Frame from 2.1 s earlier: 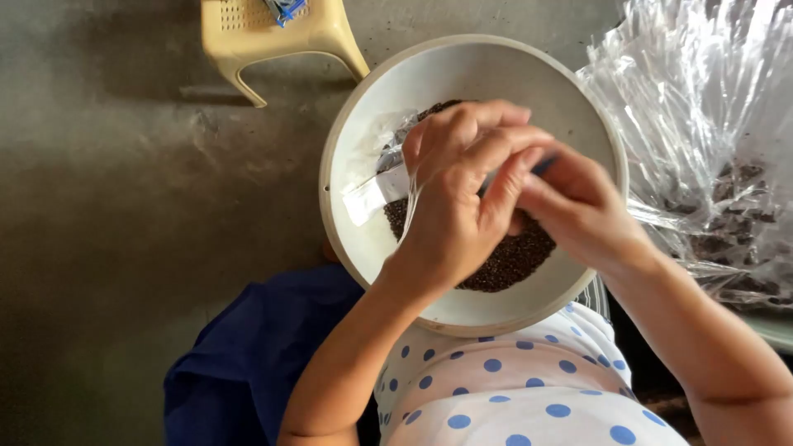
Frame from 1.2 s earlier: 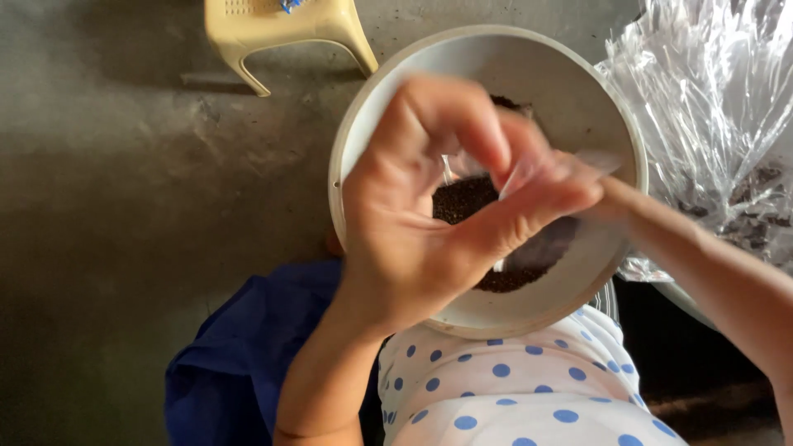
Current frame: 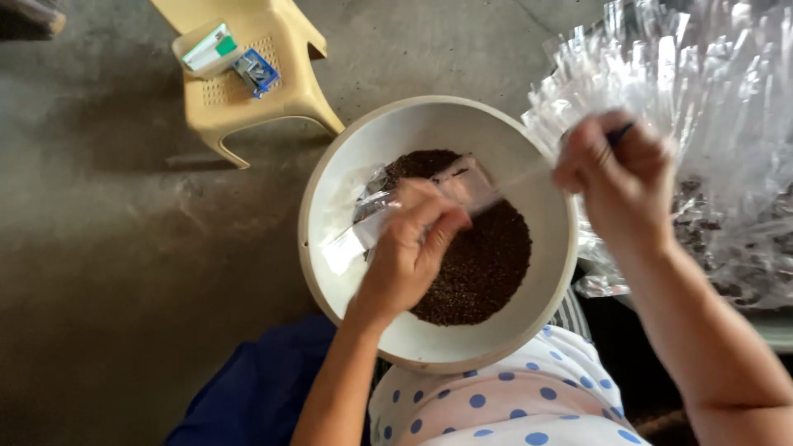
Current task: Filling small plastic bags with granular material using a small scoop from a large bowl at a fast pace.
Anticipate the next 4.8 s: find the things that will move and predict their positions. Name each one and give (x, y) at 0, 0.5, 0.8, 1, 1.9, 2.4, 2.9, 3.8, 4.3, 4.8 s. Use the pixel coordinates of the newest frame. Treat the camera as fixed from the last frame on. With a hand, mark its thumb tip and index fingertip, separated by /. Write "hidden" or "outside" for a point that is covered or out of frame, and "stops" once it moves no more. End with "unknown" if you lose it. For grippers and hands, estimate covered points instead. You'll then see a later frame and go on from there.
small blue scoop: (616, 134) (542, 174) (503, 195) (533, 184) (512, 184) (500, 183) (503, 191) (508, 209) (505, 244) (503, 275)
small clear plastic bag: (508, 186) (492, 185) (469, 206) (498, 199) (691, 129) hidden hidden hidden hidden hidden
small clear plastic bag: hidden hidden hidden hidden (410, 190) (380, 220) (366, 250) (466, 257) (448, 221) (442, 223)
left hand: (466, 220)/(470, 220) (473, 212)/(477, 193) (469, 186)/(473, 177) (496, 225)/(490, 214) (485, 180)/(487, 171) (485, 181)/(493, 160) (485, 220)/(489, 203) (504, 279)/(475, 236) (499, 233)/(462, 182) (431, 173)/(426, 155)
right hand: (580, 136)/(579, 150) (518, 164)/(488, 149) (474, 195)/(478, 193) (493, 199)/(494, 187) (701, 153)/(709, 165) (483, 195)/(471, 176) (480, 237)/(475, 230) (508, 194)/(500, 207) (480, 247)/(465, 223) (514, 265)/(464, 267)

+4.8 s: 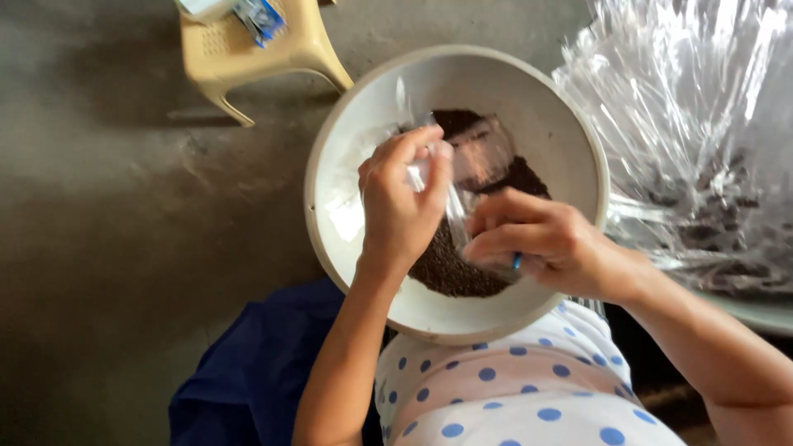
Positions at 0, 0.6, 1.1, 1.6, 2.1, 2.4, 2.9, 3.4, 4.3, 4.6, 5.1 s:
small blue scoop: (515, 263) (548, 176) (539, 221) (527, 186) (516, 157) (511, 142) (520, 150) (535, 163) hidden hidden (558, 143)
small clear plastic bag: (454, 208) (500, 193) (446, 151) hidden hidden hidden hidden hidden hidden hidden hidden
small clear plastic bag: hidden hidden hidden (415, 181) (399, 181) (438, 181) (438, 261) (477, 244) (499, 149) (503, 158) (511, 167)
left hand: (444, 154)/(439, 134) (491, 214)/(487, 191) (386, 96)/(393, 99) (495, 184)/(496, 178) (473, 186)/(450, 163) (465, 207)/(436, 192) (492, 234)/(441, 205) (512, 260)/(480, 225) (437, 138)/(448, 145) (467, 183)/(495, 156) (495, 195)/(486, 180)
right hand: (527, 253)/(475, 254) (508, 190)/(512, 194) (506, 215)/(502, 217) (718, 150)/(713, 146) (481, 161)/(462, 163) (519, 156)/(488, 125) (507, 216)/(492, 195) (536, 132)/(526, 155) (567, 169)/(568, 189) (515, 156)/(509, 129) (524, 159)/(518, 152)

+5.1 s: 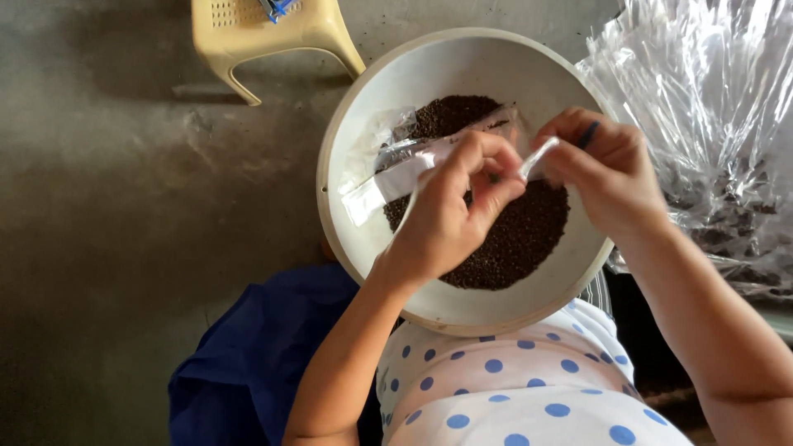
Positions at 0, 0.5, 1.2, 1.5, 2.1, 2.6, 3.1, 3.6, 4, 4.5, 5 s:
small blue scoop: (586, 136) (567, 220) hidden hidden (669, 151) (512, 200) (620, 168) (507, 196) (537, 176) (584, 145) (579, 184)
small clear plastic bag: (537, 159) (469, 135) hidden hidden hidden hidden hidden hidden hidden hidden hidden
small clear plastic bag: (504, 179) (504, 179) (494, 193) (469, 207) hidden hidden hidden hidden hidden hidden hidden
small clear plastic bag: hidden hidden hidden hidden (409, 180) (520, 139) (480, 160) (481, 160) (480, 198) (512, 236) (469, 159)
left hand: (520, 187)/(513, 171) (413, 71)/(409, 65) (471, 223)/(469, 227) (431, 191)/(436, 193) (505, 157)/(507, 158) (530, 146)/(527, 137) (420, 149)/(418, 140) (489, 151)/(492, 139) (545, 217)/(498, 190) (544, 249)/(514, 233) (559, 143)/(504, 120)
right hand: (548, 151)/(543, 144) (530, 209)/(528, 207) (646, 144)/(666, 123) (656, 149)/(671, 136) (692, 111)/(672, 130) (514, 187)/(501, 190) (649, 151)/(632, 155) (518, 178)/(504, 124) (530, 178)/(511, 165) (592, 106)/(572, 137) (492, 217)/(486, 204)

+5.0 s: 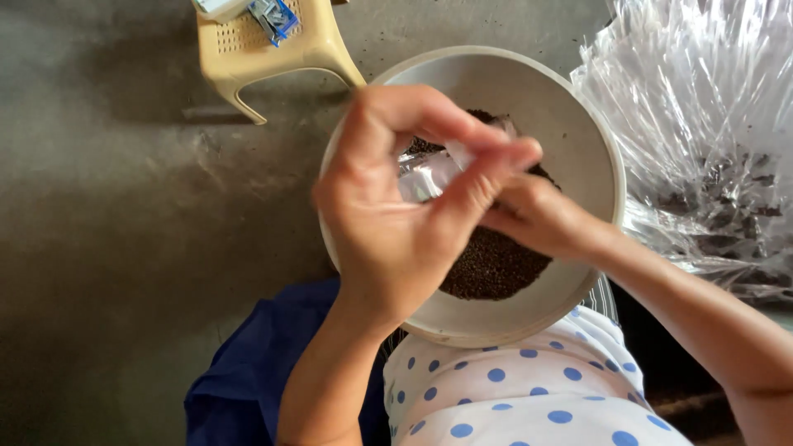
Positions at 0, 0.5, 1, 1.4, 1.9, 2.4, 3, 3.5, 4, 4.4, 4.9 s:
small blue scoop: (564, 186) (563, 219) (530, 270) (542, 167) (545, 188) (662, 156) hidden hidden hidden hidden (619, 112)
small clear plastic bag: (452, 167) (471, 176) (472, 214) (495, 158) (495, 201) (545, 76) hidden hidden hidden hidden hidden
small clear plastic bag: hidden hidden hidden hidden hidden hidden (443, 162) (418, 179) (396, 197) (477, 240) (499, 248)
left hand: (526, 153)/(467, 135) (435, 145)/(441, 139) (484, 195)/(478, 163) (491, 186)/(517, 172) (500, 207)/(497, 198) (490, 112)/(483, 69) (490, 266)/(495, 223) (503, 161)/(502, 174) (531, 165)/(536, 146) (463, 221)/(401, 202) (520, 218)/(495, 175)
right hand: (484, 221)/(477, 209) (526, 234)/(526, 225) (492, 277)/(481, 274) (512, 166)/(529, 158) (512, 195)/(505, 203) (634, 141)/(628, 149) (704, 142)/(729, 131) outside/(780, 108) (498, 181)/(491, 173) (497, 214)/(479, 196) (644, 80)/(594, 127)

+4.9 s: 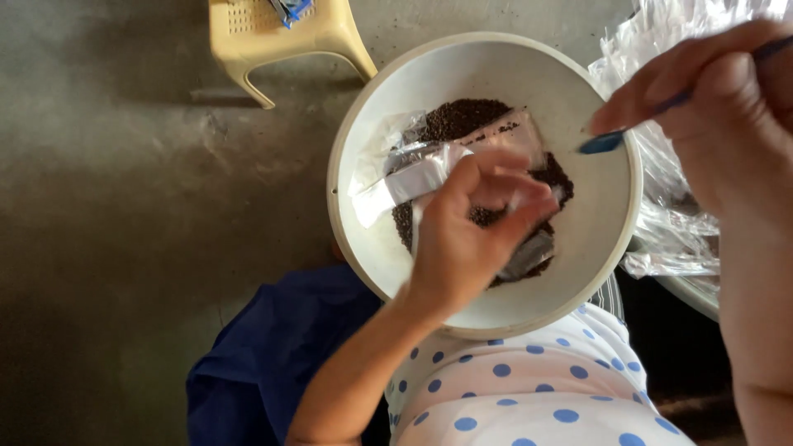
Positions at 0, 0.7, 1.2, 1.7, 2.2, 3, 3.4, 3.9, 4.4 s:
small blue scoop: (663, 107) (613, 125) (584, 135) (579, 148) (590, 218) (594, 162) (523, 145) (528, 154) (564, 142)
small clear plastic bag: (527, 242) (537, 138) (536, 156) (538, 168) (486, 125) hidden hidden hidden hidden
small clear plastic bag: hidden hidden hidden hidden hidden (422, 173) (499, 108) (492, 118) (510, 128)
left hand: (554, 212)/(531, 165) (490, 131)/(494, 126) (524, 162)/(549, 170) (539, 170)/(540, 160) (420, 38)/(435, 43) (553, 131)/(552, 123) (507, 116)/(481, 66) (470, 86)/(467, 63) (524, 147)/(513, 91)
right hand: (692, 74)/(634, 121) (607, 158)/(608, 185) (545, 132)/(562, 138) (550, 155)/(547, 167) (563, 202)/(561, 204) (613, 134)/(596, 108) (527, 130)/(526, 124) (527, 143)/(530, 113) (532, 157)/(521, 149)

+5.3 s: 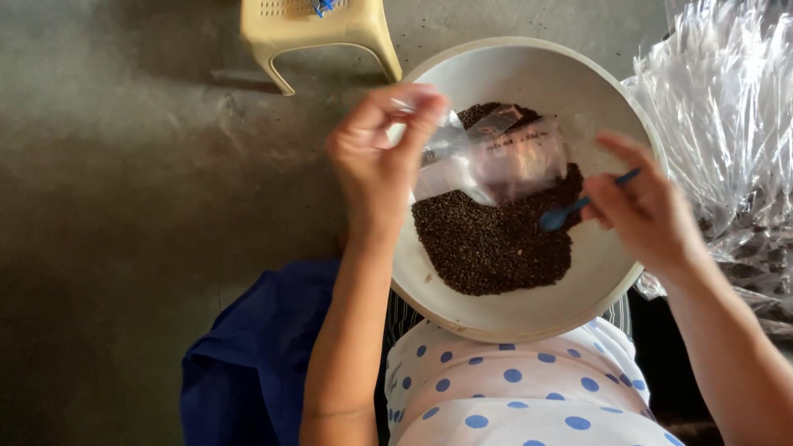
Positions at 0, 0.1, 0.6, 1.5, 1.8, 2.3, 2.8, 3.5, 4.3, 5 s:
small blue scoop: (585, 201) (574, 198) hidden hidden (787, 113) (588, 150) (614, 209) hidden hidden hidden
small clear plastic bag: (452, 155) (501, 142) (547, 200) (543, 182) (611, 134) (568, 145) (558, 213) (767, 136) hidden hidden
small clear plastic bag: hidden hidden hidden hidden hidden hidden hidden (468, 164) (521, 171) (505, 251)
left hand: (442, 107)/(438, 97) (496, 134)/(494, 121) (620, 232)/(545, 184) (638, 196)/(613, 112) (559, 147)/(558, 155) (545, 199)/(569, 197) (555, 197)/(552, 195) (577, 132)/(577, 133) (624, 191)/(601, 161) (558, 214)/(502, 189)
right hand: (592, 187)/(595, 142) (584, 183)/(586, 123) (517, 184)/(508, 187) (548, 213)/(541, 183) (708, 125)/(784, 136) (574, 157)/(573, 161) (571, 202)/(571, 221) (750, 180)/(755, 181) (551, 174)/(528, 160) (513, 216)/(504, 208)

